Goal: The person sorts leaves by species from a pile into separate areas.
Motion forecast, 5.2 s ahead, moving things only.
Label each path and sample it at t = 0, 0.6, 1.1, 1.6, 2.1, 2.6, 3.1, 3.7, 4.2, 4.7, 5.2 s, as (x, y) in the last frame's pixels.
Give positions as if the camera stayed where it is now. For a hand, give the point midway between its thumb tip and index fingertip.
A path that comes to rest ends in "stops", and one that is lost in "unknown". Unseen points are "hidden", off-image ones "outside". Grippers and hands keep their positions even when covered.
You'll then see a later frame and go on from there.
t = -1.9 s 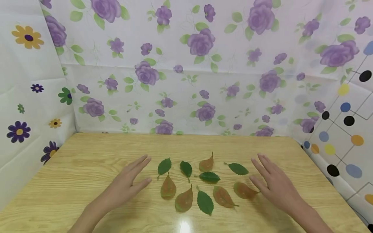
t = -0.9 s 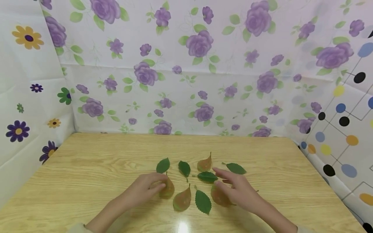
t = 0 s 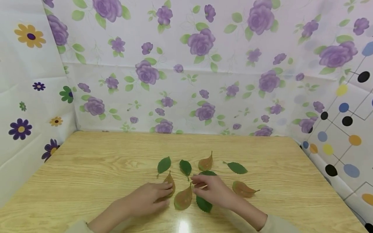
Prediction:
brown leaf: (184, 199) (182, 202) (184, 207) (185, 203) (193, 184) (204, 157) (229, 129) (245, 139) (245, 149) stops
right hand: (189, 182) (184, 188) (184, 191) (184, 187) (189, 172) (201, 148) (227, 124) (243, 135) (244, 144) stops

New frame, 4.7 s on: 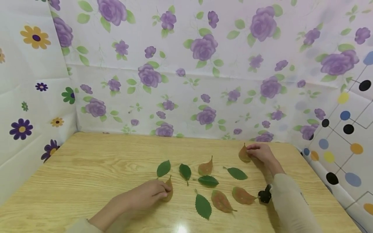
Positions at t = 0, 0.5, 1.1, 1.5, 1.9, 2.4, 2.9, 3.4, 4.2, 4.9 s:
brown leaf: (168, 190) (166, 189) (163, 193) (169, 186) (186, 166) (218, 149) (231, 148) (232, 155) stops
left hand: (167, 194) (163, 194) (158, 188) (165, 177) (181, 160) (211, 144) (224, 145) (223, 150) stops

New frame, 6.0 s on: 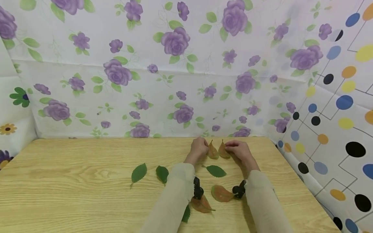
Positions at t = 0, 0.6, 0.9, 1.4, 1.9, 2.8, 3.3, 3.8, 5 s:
left hand: (204, 148) (204, 148) (204, 146) (207, 142) (210, 168) (198, 216) (199, 215) (198, 213) (200, 212)
right hand: (222, 145) (222, 145) (223, 145) (222, 145) (222, 145) (224, 145) (227, 154) (217, 177) (214, 190)

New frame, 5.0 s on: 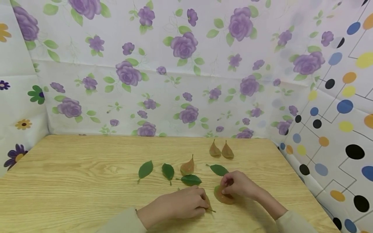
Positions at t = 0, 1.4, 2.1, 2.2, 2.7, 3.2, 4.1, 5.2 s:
brown leaf: (224, 195) (211, 157) (202, 142) (202, 142) (204, 149) stops
brown leaf: (207, 203) (207, 204) (208, 205) (208, 204) (207, 205) (207, 204) (204, 208) (194, 147)
left hand: (205, 207) (204, 208) (203, 208) (204, 208) (204, 206) (203, 205) (203, 199) (189, 144)
right hand: (218, 188) (210, 153) (203, 137) (203, 137) (205, 143) stops

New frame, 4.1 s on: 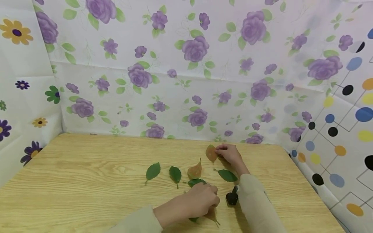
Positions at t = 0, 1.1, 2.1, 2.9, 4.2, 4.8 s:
brown leaf: (211, 214) (203, 151) (195, 151) stops
left hand: (210, 204) (197, 147) (189, 149) (192, 150) (194, 148) (193, 146)

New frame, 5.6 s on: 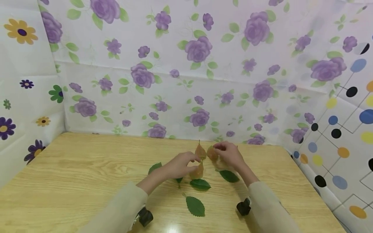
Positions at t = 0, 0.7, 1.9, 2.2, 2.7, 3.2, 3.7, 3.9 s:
brown leaf: (198, 172) (197, 171) (199, 173) (199, 173) (200, 169) (199, 164) (201, 151) (200, 145)
left hand: (197, 164) (197, 193) (195, 197) stops
right hand: (211, 148) (200, 160) (199, 165) (199, 164) (199, 159) (198, 152) (200, 142) (198, 138)

